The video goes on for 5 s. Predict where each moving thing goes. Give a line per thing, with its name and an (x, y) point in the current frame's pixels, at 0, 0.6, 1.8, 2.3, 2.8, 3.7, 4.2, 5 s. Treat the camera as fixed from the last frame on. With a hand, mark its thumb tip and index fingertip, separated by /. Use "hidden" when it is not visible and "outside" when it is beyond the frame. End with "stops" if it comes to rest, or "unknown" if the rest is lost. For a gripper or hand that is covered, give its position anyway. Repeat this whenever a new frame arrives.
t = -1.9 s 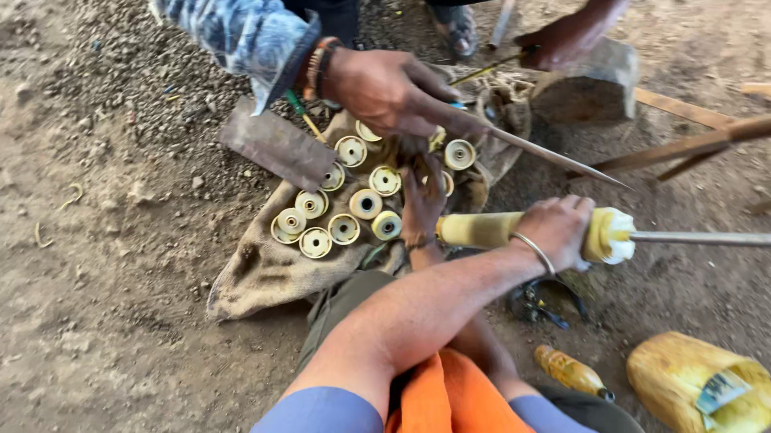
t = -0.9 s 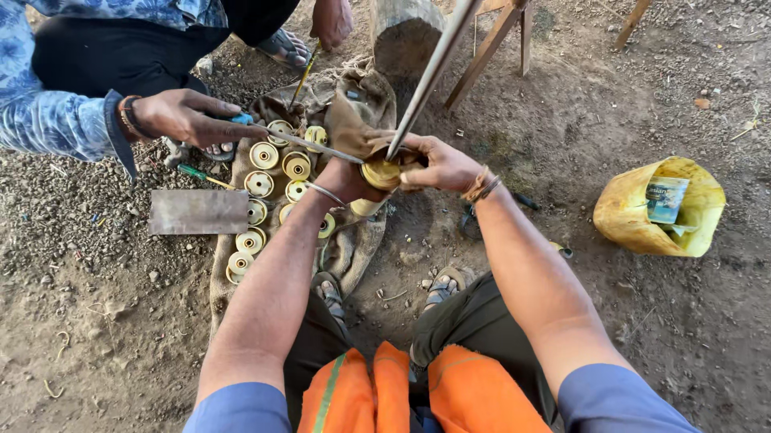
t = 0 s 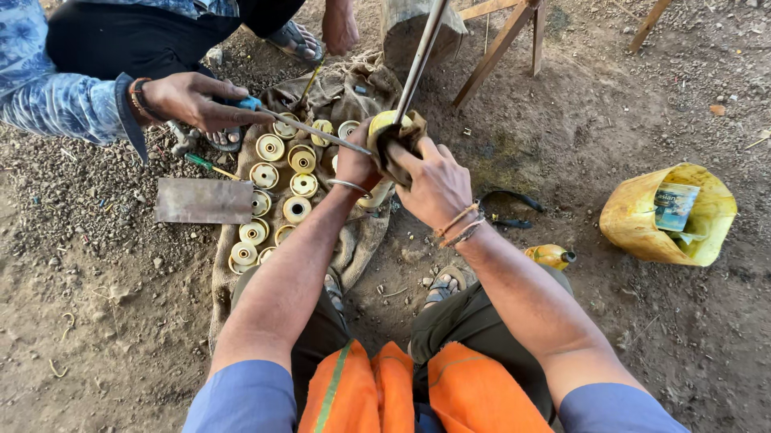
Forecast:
yellow cylindrical pump stack on steel shaft: (381, 150) (387, 155) (385, 161) (383, 167) (390, 155) (399, 137) stops
dirty brown rag: (395, 150) (429, 165) (459, 161) (417, 155) (409, 151) (446, 182) (432, 184) (468, 167)
left hand: (402, 150)/(389, 120) (403, 168)/(380, 122) (395, 157)/(376, 114) (401, 154)/(375, 107) (398, 161)/(362, 109) (351, 198)/(323, 179) (417, 246)/(358, 183) (445, 227)/(420, 192)
right hand: (399, 183)/(391, 145) (440, 170)/(439, 155) (461, 152)/(465, 148) (423, 143)/(419, 132) (401, 138)/(392, 111) (437, 157)/(437, 149) (468, 152)/(450, 154) (531, 122)/(491, 129)

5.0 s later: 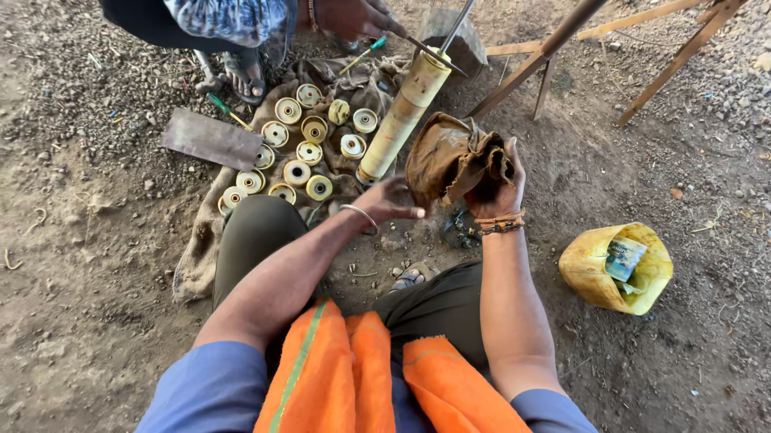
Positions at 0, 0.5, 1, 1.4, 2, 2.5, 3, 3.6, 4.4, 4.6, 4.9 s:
dirty brown rag: (455, 162) (433, 169) (393, 191) (387, 205) (387, 201) (374, 212) (334, 191) (350, 197) (403, 208) (399, 217) (393, 230)
left hand: (422, 216)/(408, 183) (398, 176)/(397, 175) (386, 172)/(389, 185) (381, 168)/(388, 182) (385, 171)/(395, 196) (393, 182)/(396, 203) (343, 239)/(349, 223) (362, 231)/(360, 228) (388, 173)/(411, 227) (398, 191)/(398, 239) (418, 208)/(404, 214)
right hand: (515, 137)/(481, 134) (481, 146)/(466, 143) (421, 183)/(425, 175) (397, 206)/(388, 187) (391, 213)/(390, 191) (381, 203)/(382, 189) (342, 201)/(332, 181) (363, 197)/(361, 186) (398, 208)/(390, 196) (391, 211)/(382, 200) (397, 208)/(398, 194)

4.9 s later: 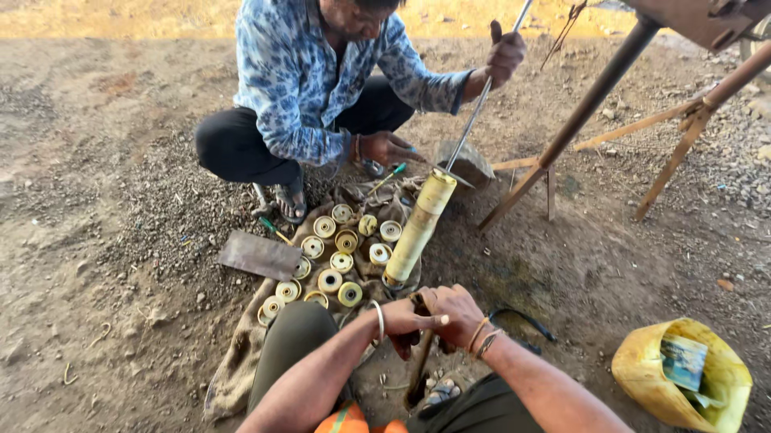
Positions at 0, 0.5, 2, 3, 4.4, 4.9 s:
dirty brown rag: (420, 339) (411, 291) (414, 280) (419, 299) hidden hidden
left hand: (443, 317)/(431, 321) (437, 292)/(426, 290) (408, 316)/(415, 275) (411, 331)/(404, 299) (424, 363)/(425, 329) (465, 432)/(473, 390)
right hand: (424, 316)/(423, 301) (415, 285)/(416, 270) (421, 277)/(405, 278) (456, 272)/(453, 274) (383, 333)/(440, 300) (368, 383)/(398, 330)

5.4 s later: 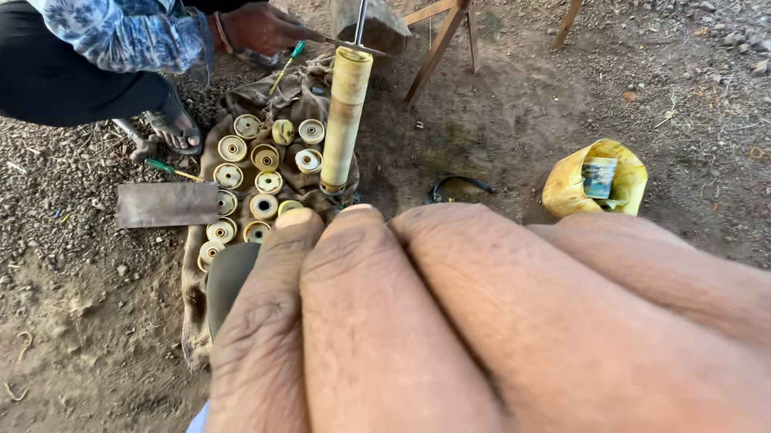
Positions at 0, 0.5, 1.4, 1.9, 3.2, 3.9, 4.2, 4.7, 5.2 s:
dirty brown rag: hidden (394, 232) (389, 234) (390, 235) (252, 236) (111, 225) (181, 215) (300, 199) (306, 179)
small plastic bottle of yellow oil: (501, 227) (501, 227) (501, 227) (501, 227) hidden (499, 233) (500, 215) (480, 77) (461, 65)
left hand: (453, 313)/(456, 270) (383, 268)/(378, 230) (383, 271)/(375, 230) (383, 271)/(375, 231) (251, 213)/(224, 205) (97, 202)/(56, 211) (170, 200)/(149, 201) (292, 191)/(277, 182) (305, 184)/(294, 176)
right hand: (398, 253)/(393, 197) (417, 177)/(428, 150) (412, 200)/(409, 176) (449, 177)/(449, 159) (445, 157)/(448, 148) (474, 228)/(507, 225) (476, 211)/(506, 196) (456, 75)/(485, 41) (439, 76)/(453, 31)

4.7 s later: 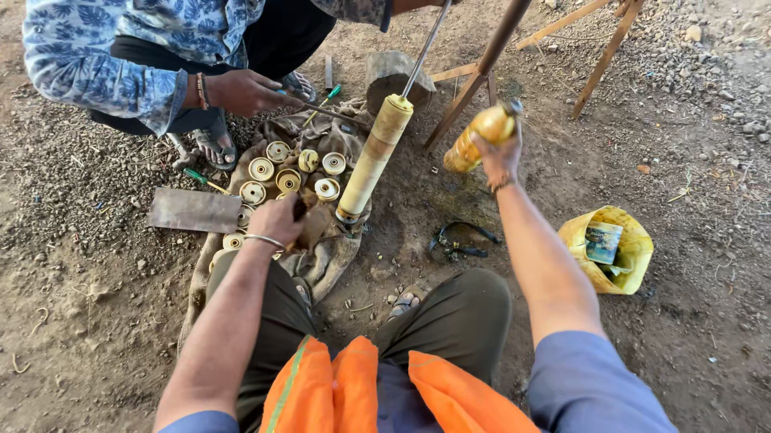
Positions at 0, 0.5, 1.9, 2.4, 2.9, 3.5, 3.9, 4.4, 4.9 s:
dirty brown rag: (308, 223) (317, 205) (310, 198) (308, 194) (294, 217) (261, 222) (269, 218) (274, 222) (283, 231)
small plastic bottle of yellow oil: (481, 137) (466, 123) (446, 113) (441, 117) (474, 227) (502, 314) (509, 317) (509, 314) hidden
left hand: (302, 214)/(291, 204) (315, 210)/(307, 201) (307, 202)/(299, 191) (307, 201)/(299, 190) (301, 204)/(283, 194) (278, 205)/(253, 187) (286, 202)/(260, 182) (289, 202)/(267, 184) (293, 210)/(281, 189)
right hand: (465, 132)/(495, 105) (452, 130)/(470, 93) (432, 123)/(461, 95) (430, 115)/(450, 94) (465, 221)/(488, 204) (483, 302)/(521, 307) (494, 301)/(530, 308) (466, 310)/(488, 308) (451, 221)/(467, 221)

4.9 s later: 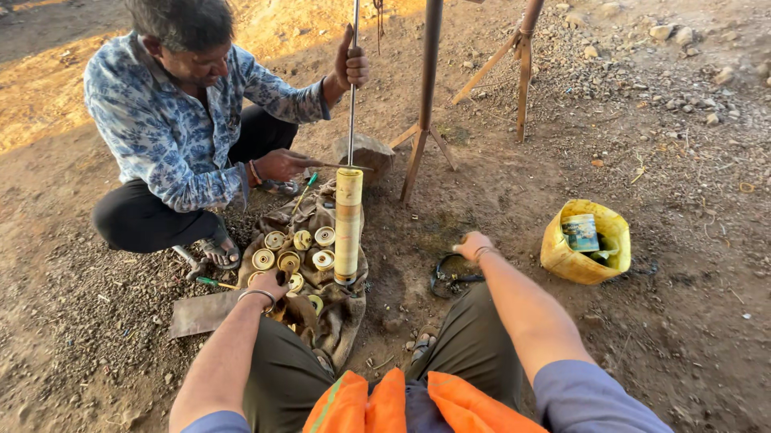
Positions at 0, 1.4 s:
left hand: (300, 284)/(285, 269) (295, 295)/(281, 288)
right hand: (443, 253)/(458, 249) (451, 280)/(457, 282)

